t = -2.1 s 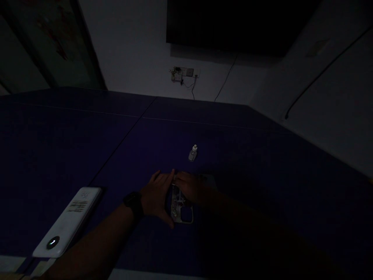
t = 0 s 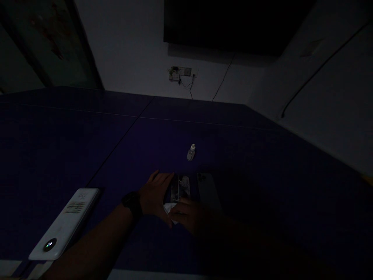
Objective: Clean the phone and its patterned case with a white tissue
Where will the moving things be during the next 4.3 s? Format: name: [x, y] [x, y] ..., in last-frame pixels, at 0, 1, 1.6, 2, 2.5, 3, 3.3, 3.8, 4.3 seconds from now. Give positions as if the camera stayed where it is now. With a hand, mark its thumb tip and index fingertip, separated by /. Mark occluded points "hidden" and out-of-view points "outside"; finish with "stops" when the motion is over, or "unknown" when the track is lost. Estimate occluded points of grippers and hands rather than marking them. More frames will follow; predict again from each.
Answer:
white tissue: [170, 210] [173, 190] [173, 181] [171, 212] [175, 183] [173, 202] [175, 178] [174, 184] [173, 181]
right hand: [174, 222]/[169, 222] [175, 200]/[171, 197] [174, 187]/[169, 187] [174, 225]/[168, 222] [177, 190]/[172, 188] [175, 211]/[171, 209] [177, 185]/[173, 185] stops

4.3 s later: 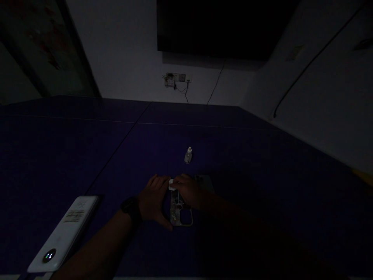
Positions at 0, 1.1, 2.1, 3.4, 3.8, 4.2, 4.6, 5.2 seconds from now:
white tissue: [172, 184] [184, 177] [180, 178] [182, 183] [183, 185] [184, 190] [185, 195] [179, 191]
right hand: [176, 189]/[170, 190] [188, 183]/[183, 184] [183, 186]/[177, 187] [188, 189]/[179, 190] [189, 190]/[180, 192] [189, 196]/[182, 198] [190, 200]/[182, 203] [185, 197]/[178, 200]

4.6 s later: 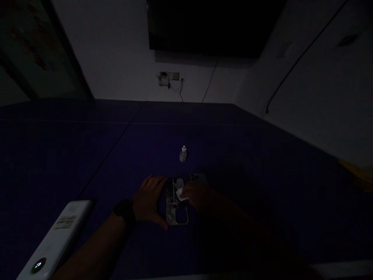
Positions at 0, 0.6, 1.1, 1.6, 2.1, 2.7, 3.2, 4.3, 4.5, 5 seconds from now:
white tissue: [181, 194] [175, 190] [174, 197] [174, 203] [174, 202] [181, 200] [185, 207] [180, 223] stops
right hand: [185, 198]/[178, 202] [180, 196]/[174, 199] [181, 201]/[174, 204] [181, 206]/[174, 211] [181, 206]/[174, 209] [187, 202]/[180, 210] [192, 211]/[188, 220] [183, 229]/[183, 233] [184, 228]/[182, 232] [186, 229]/[183, 234]

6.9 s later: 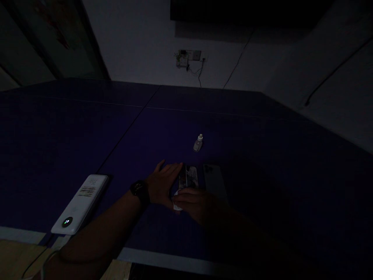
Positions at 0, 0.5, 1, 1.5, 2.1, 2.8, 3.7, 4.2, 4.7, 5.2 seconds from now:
white tissue: [177, 201] [176, 199] [175, 190] [181, 185] [176, 191] [185, 176] [181, 175] [181, 174] [182, 172] [186, 167]
right hand: [180, 209]/[173, 208] [181, 204]/[177, 205] [180, 197]/[176, 196] [182, 193]/[179, 193] [180, 193]/[178, 194] [188, 179]/[184, 182] [182, 174]/[178, 176] [182, 171]/[178, 175] [186, 170]/[180, 173] [191, 171]/[188, 175]

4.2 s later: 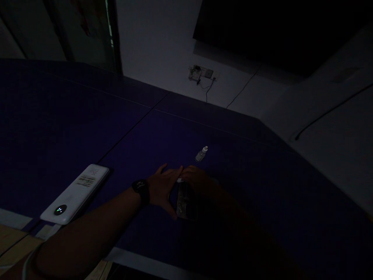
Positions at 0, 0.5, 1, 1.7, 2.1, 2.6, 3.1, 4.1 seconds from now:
white tissue: [180, 180] [181, 178] [186, 175] [192, 183] [191, 182] [192, 186] [192, 193] [194, 203]
right hand: [182, 178]/[177, 181] [185, 178]/[179, 179] [190, 179]/[186, 182] [196, 185]/[190, 188] [195, 185]/[189, 186] [197, 189]/[190, 189] [197, 196]/[190, 198] [199, 206]/[192, 207]

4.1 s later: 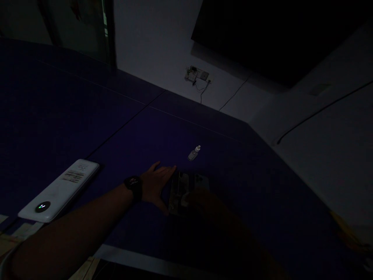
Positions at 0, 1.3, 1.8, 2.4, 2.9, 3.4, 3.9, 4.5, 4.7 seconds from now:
white tissue: [185, 200] [182, 214] [173, 206] [171, 203] [173, 195] [172, 190] [175, 188] stops
left hand: [169, 217]/[179, 168] [170, 214]/[179, 168] [171, 213]/[180, 169] [170, 214]/[180, 170] [171, 211]/[180, 170] [174, 213]/[180, 168] [177, 213]/[181, 167] [177, 216]/[181, 166] [174, 216]/[181, 164]
right hand: [190, 202]/[183, 204] [186, 218]/[180, 220] [177, 211]/[172, 211] [175, 208]/[169, 208] [175, 201]/[171, 203] [176, 192]/[172, 193] [179, 192]/[173, 194] [181, 195]/[177, 196] [181, 193]/[176, 194]

